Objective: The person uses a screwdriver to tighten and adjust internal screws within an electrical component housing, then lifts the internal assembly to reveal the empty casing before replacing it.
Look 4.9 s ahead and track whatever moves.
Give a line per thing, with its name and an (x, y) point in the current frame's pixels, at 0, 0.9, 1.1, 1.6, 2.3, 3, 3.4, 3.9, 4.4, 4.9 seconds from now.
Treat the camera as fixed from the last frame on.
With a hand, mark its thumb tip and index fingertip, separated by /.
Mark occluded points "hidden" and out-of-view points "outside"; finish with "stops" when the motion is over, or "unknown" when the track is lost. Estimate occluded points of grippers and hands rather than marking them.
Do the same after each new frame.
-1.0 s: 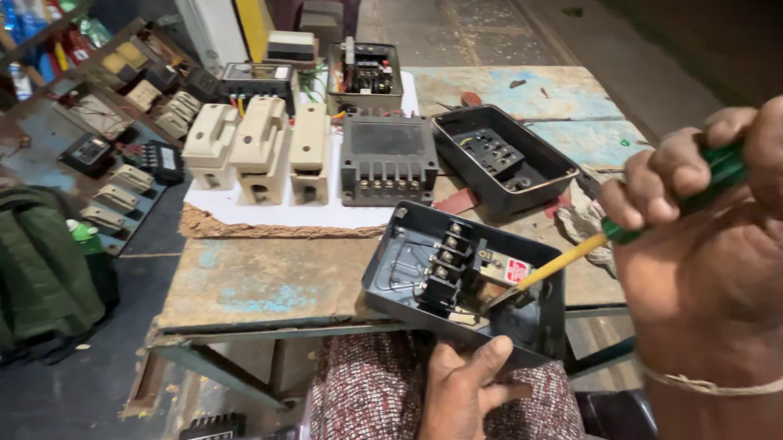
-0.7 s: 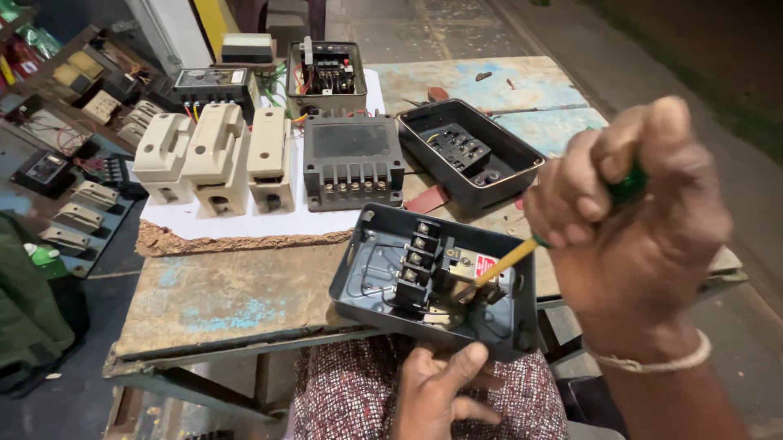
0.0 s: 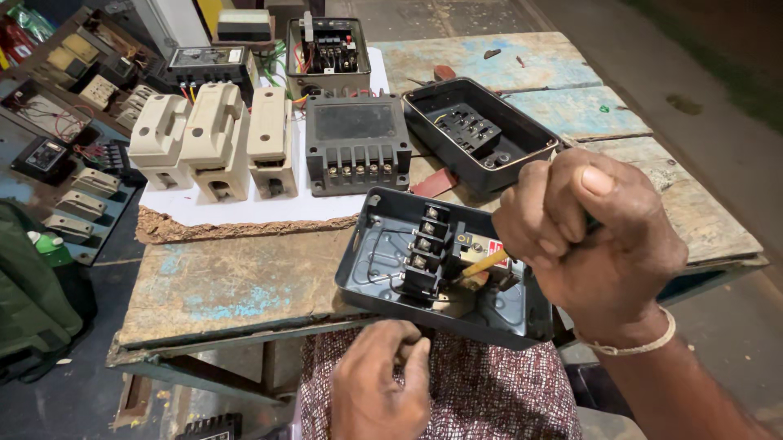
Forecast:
green-handled screwdriver with yellow shaft: (505, 254) (505, 259) (506, 258) (503, 257) (497, 250) (504, 241) stops
left hand: (421, 341)/(413, 336) (439, 360)/(433, 350) (441, 360)/(435, 351) (440, 360)/(434, 353) (437, 354)/(431, 343) (429, 332)/(410, 303) (431, 312)/(407, 280) (432, 295)/(407, 273) stops
right hand: (596, 171)/(591, 239) (595, 182)/(603, 241) (603, 174)/(605, 233) (590, 175)/(599, 231) (569, 155)/(583, 214) (501, 222)/(504, 158) (507, 223)/(514, 172) (505, 227)/(502, 170) (500, 217)/(507, 172) (505, 238)/(500, 177)

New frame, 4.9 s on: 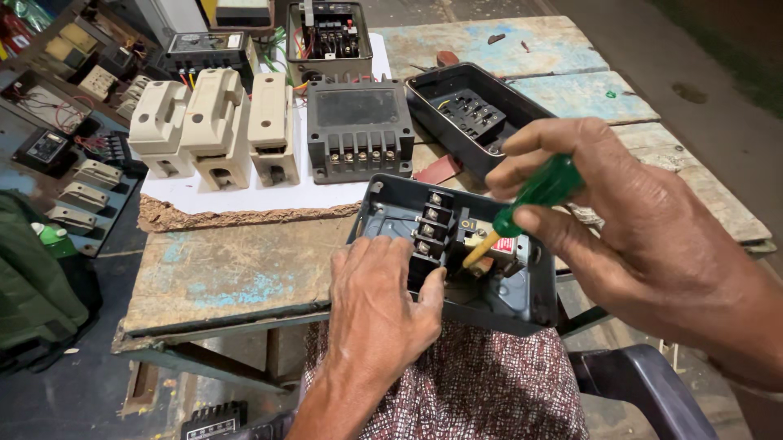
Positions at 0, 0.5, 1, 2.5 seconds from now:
green-handled screwdriver with yellow shaft: (509, 220) (504, 226) (512, 224) (531, 231)
right hand: (513, 219)/(508, 155) (501, 232)/(499, 170) (514, 230)/(515, 164) (547, 231)/(562, 172)

